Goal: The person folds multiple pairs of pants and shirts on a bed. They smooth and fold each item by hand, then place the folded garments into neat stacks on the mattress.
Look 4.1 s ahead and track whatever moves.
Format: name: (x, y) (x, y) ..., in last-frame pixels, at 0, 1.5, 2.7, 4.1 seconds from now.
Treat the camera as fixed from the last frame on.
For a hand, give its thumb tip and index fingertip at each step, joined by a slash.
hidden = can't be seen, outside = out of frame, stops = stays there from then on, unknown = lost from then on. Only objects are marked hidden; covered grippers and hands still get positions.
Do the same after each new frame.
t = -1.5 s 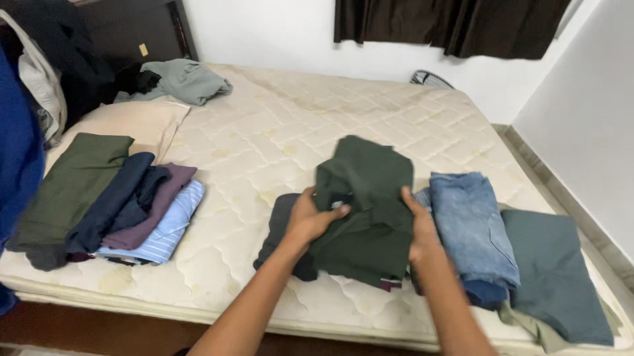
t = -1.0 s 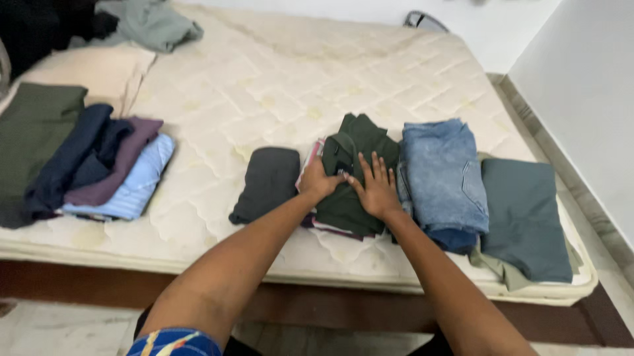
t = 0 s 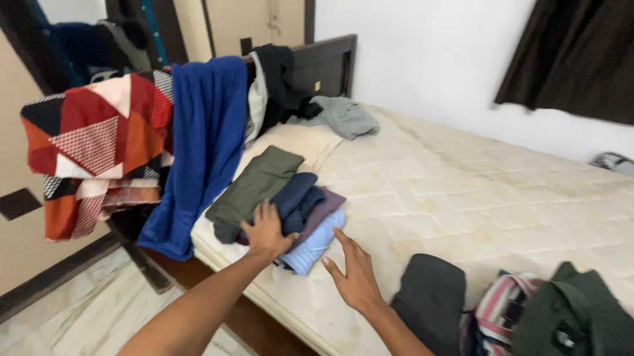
navy blue folded pants: (295, 202) (441, 304) (360, 304) (436, 295)
left hand: (293, 238)/(270, 204) (411, 293)/(414, 301) (331, 306)/(333, 298) (310, 244)/(288, 213)
right hand: (327, 259)/(339, 230) (463, 279)/(503, 261) (389, 292)/(394, 279) (336, 313)/(337, 290)

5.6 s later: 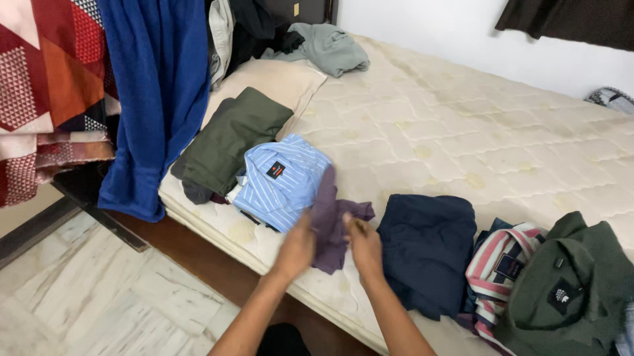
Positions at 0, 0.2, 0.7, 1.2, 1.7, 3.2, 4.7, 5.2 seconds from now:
purple folded garment: (333, 225) (350, 247) (365, 216) (352, 219) (360, 222) stops
light blue striped shirt: (283, 181) (283, 181) (283, 181) (283, 181) (274, 169) (618, 290) (538, 251) (551, 265)
left hand: (315, 230)/(312, 213) (340, 234)/(329, 223) (348, 215)/(353, 214) (314, 224)/(304, 206) (284, 207)/(279, 185) (548, 275)/(535, 259) (428, 240)/(393, 206) (294, 241)/(280, 198)
right hand: (348, 219)/(352, 221) (351, 219)/(346, 220) (373, 218)/(376, 205) (337, 232)/(349, 211) (310, 210)/(302, 211) outside/(597, 261) (534, 245)/(541, 229) (339, 221)/(330, 217)

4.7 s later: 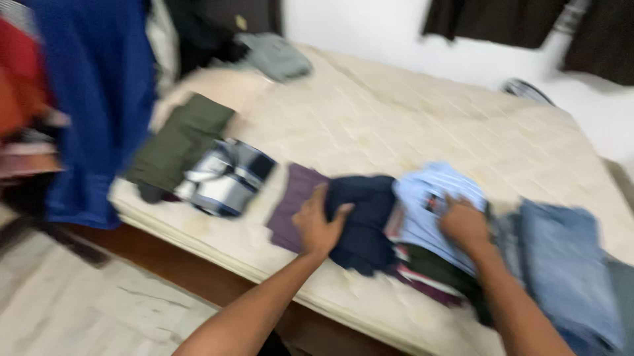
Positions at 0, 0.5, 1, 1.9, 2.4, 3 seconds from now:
blue and white plaid shirt: (228, 176) (228, 176) (228, 178) (249, 188) (326, 184) (471, 227)
left hand: (349, 210)/(319, 185) (239, 230)/(222, 191) (233, 193)/(227, 183) (279, 213)/(270, 201) (290, 174)/(305, 181) (458, 222)/(427, 198)
right hand: (442, 207)/(448, 194) (274, 203)/(267, 202) (266, 194)/(251, 208) (281, 196)/(260, 197) (346, 192)/(347, 169) (492, 231)/(524, 201)

